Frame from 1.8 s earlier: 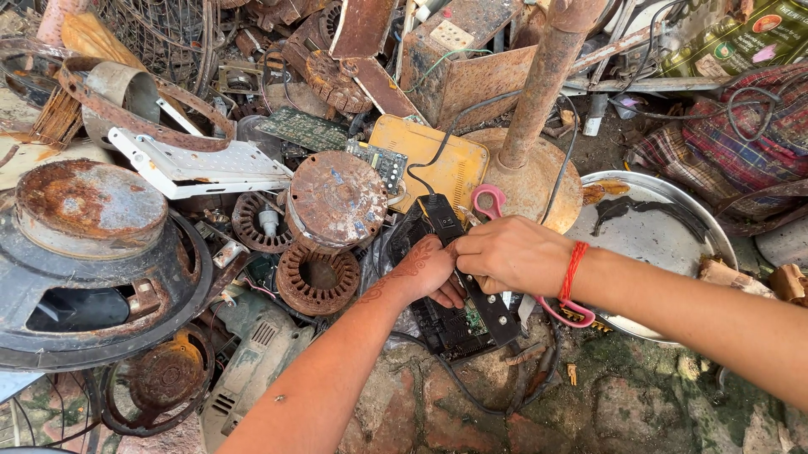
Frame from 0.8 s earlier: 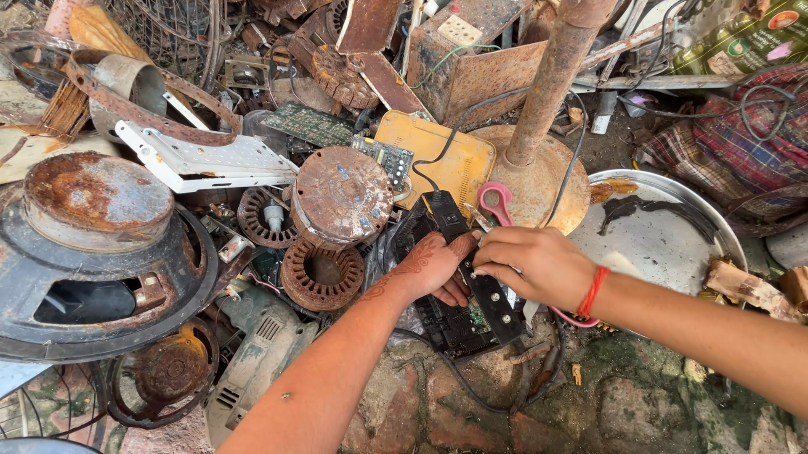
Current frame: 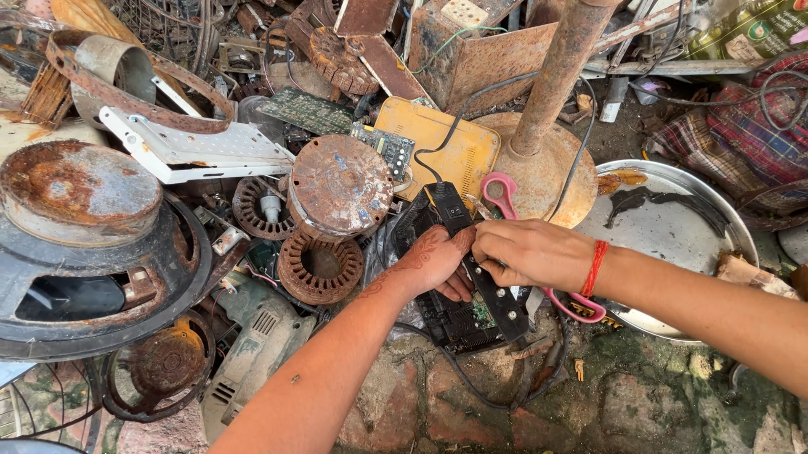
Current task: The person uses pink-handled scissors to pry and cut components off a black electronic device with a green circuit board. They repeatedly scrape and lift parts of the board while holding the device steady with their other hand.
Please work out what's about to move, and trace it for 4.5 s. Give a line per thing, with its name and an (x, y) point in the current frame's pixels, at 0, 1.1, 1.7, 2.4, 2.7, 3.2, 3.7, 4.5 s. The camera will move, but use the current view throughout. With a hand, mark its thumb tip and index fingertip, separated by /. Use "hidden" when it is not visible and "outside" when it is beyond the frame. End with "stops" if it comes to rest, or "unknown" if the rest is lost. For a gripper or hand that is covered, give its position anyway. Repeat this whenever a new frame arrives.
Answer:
left hand: (475, 226)/(473, 266) (480, 225)/(474, 269) (467, 222)/(470, 264) (468, 223)/(470, 260) (468, 222)/(469, 265) (469, 224)/(472, 268) (464, 224)/(472, 265) (466, 252)/(466, 259)
right hand: (489, 268)/(485, 255) (487, 268)/(486, 257) (492, 268)/(476, 254) (484, 265)/(479, 252) (481, 273)/(475, 257) (480, 268)/(481, 256) (488, 266)/(476, 255) (480, 302)/(488, 255)

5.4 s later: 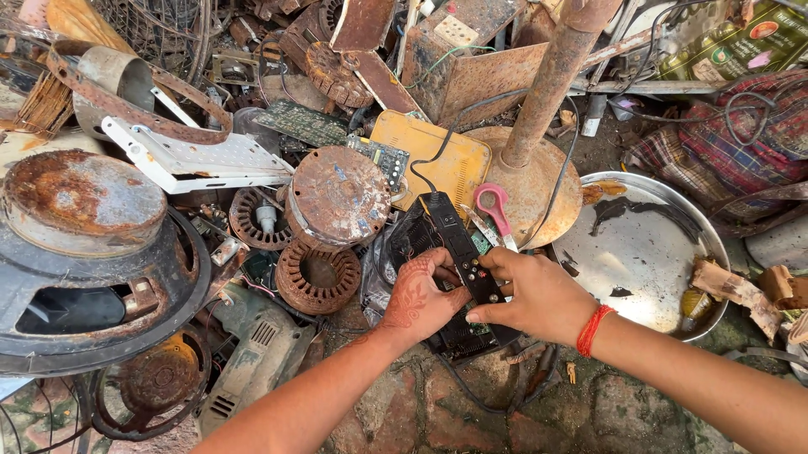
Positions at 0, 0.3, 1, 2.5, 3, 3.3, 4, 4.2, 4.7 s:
pink-handled scissors: (509, 240) (509, 240) (509, 240) (509, 240) (519, 252) (561, 241) (585, 225) (583, 226) (594, 224)
left hand: (478, 286)/(463, 275) (473, 289)/(468, 270) (482, 254)/(485, 263) (464, 245)/(458, 260) (460, 248)/(452, 259) (461, 248)/(448, 256) (464, 249)/(458, 260) stops
right hand: (472, 320)/(480, 266) (477, 281)/(492, 271) (488, 275)/(499, 278) (540, 267)/(545, 258) (496, 271)/(515, 251) (531, 245)/(536, 245) (535, 221)/(542, 202) (534, 221)/(542, 202) (534, 224)/(544, 190)

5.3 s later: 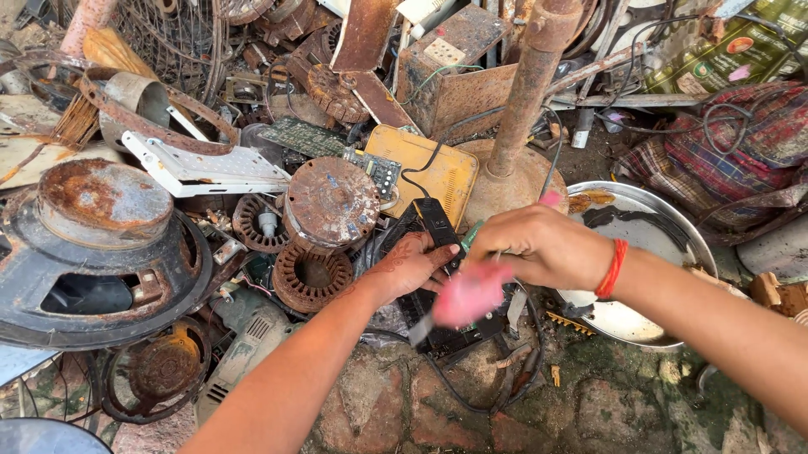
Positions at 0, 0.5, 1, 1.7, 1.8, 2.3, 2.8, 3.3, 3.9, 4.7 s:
pink-handled scissors: (486, 277) (545, 205) (577, 253) (564, 222) (563, 221) (559, 226) (561, 226) (538, 240) (571, 214) (556, 215)
right hand: (493, 273)/(474, 263) (511, 224)/(507, 223) (530, 261)/(517, 265) (531, 232)/(532, 227) (533, 230)/(537, 224) (529, 232)/(534, 226) (528, 233)/(529, 227) (507, 257)/(502, 244) (536, 224)/(535, 224) (522, 221)/(523, 219)

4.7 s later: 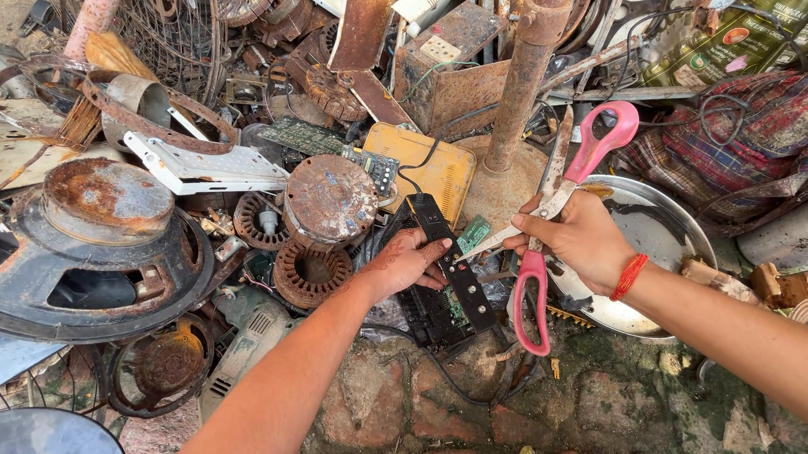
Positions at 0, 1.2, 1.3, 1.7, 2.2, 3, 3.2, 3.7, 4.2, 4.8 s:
pink-handled scissors: (549, 212) (569, 217) (563, 219) (556, 222) (553, 219) (565, 282) (570, 267) (567, 221) (565, 223) (566, 269)
right hand: (516, 219)/(517, 217) (529, 228)/(533, 226) (527, 229)/(531, 226) (526, 228)/(530, 225) (519, 228)/(524, 223) (549, 291)/(538, 278) (529, 270)/(517, 260) (534, 229)/(530, 225) (533, 230)/(530, 230) (536, 267)/(525, 262)

